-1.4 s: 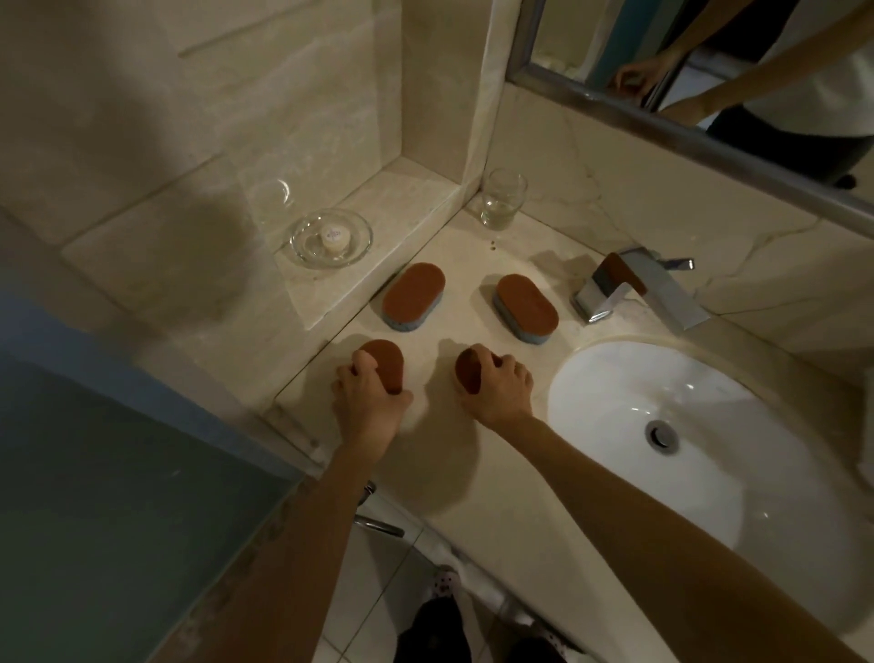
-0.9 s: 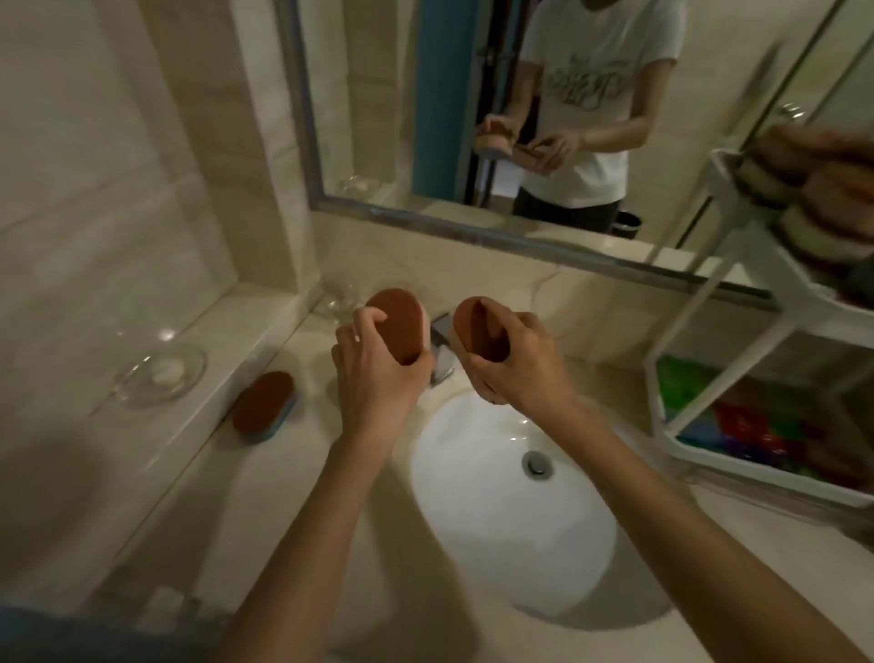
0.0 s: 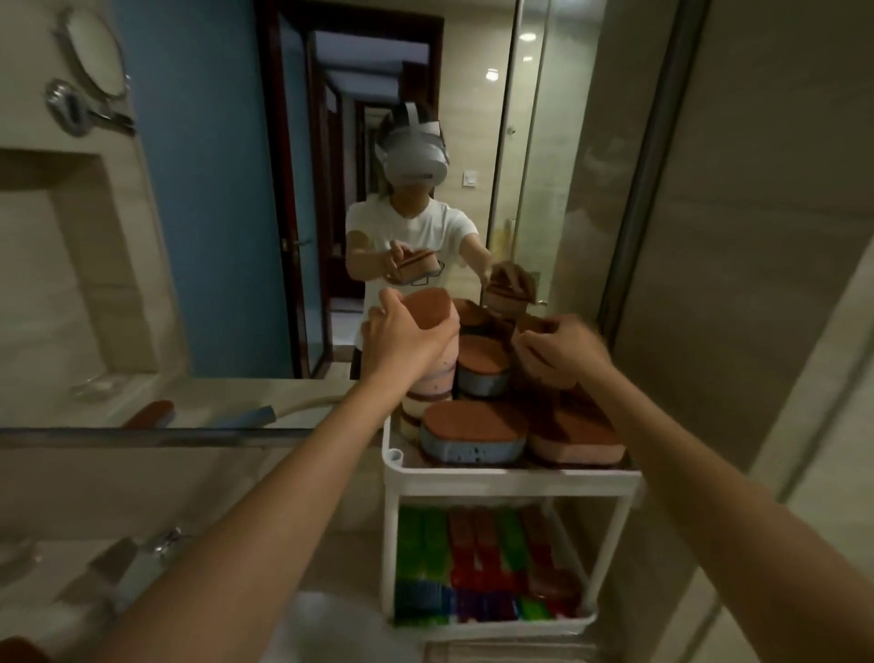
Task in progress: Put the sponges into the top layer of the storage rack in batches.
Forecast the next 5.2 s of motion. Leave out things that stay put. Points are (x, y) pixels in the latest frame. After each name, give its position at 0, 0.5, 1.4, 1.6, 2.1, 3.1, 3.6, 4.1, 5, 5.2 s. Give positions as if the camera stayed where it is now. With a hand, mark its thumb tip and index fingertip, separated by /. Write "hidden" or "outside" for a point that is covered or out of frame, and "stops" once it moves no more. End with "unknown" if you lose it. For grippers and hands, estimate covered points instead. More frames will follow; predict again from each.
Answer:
pink oval sponge with brown top: (432, 328) (441, 324) (582, 325) (587, 348) (583, 360) (600, 366) stops
blue oval sponge with brown top: outside outside outside outside outside outside outside outside outside (3, 489)
blue oval sponge with brown top: outside outside outside outside outside outside outside outside (30, 557) (117, 486)
left hand: (453, 308)/(404, 295) (456, 301)/(404, 291) (530, 325)/(528, 298) (538, 372)/(528, 344) (536, 375)/(527, 345) (453, 317)/(464, 309) outside/(19, 656) outside outside outside
right hand: (524, 330)/(527, 341) (504, 340)/(509, 353) (602, 307)/(595, 312) (611, 327)/(606, 335) (610, 334)/(600, 347) (501, 334)/(500, 319) (65, 650)/(65, 637) outside outside/(36, 543) (73, 538)/(110, 485)

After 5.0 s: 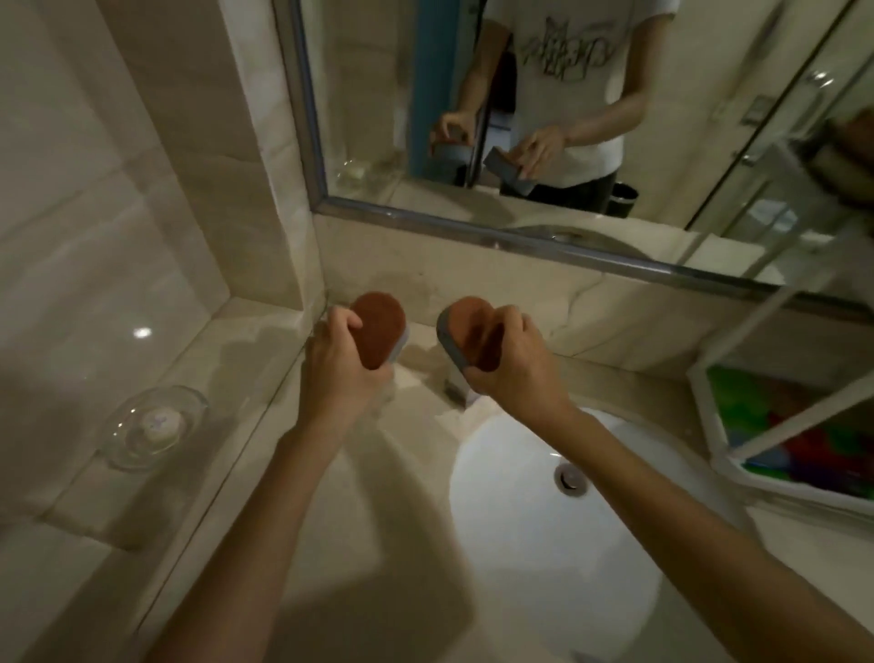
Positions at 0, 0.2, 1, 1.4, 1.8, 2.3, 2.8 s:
blue oval sponge with brown top: (378, 329) (540, 272) outside outside outside outside outside
blue oval sponge with brown top: (470, 334) (639, 293) outside outside outside outside outside
left hand: (389, 361)/(356, 321) (534, 311)/(488, 216) outside outside outside outside outside
right hand: (464, 369)/(487, 324) (607, 337)/(648, 292) outside outside outside outside outside

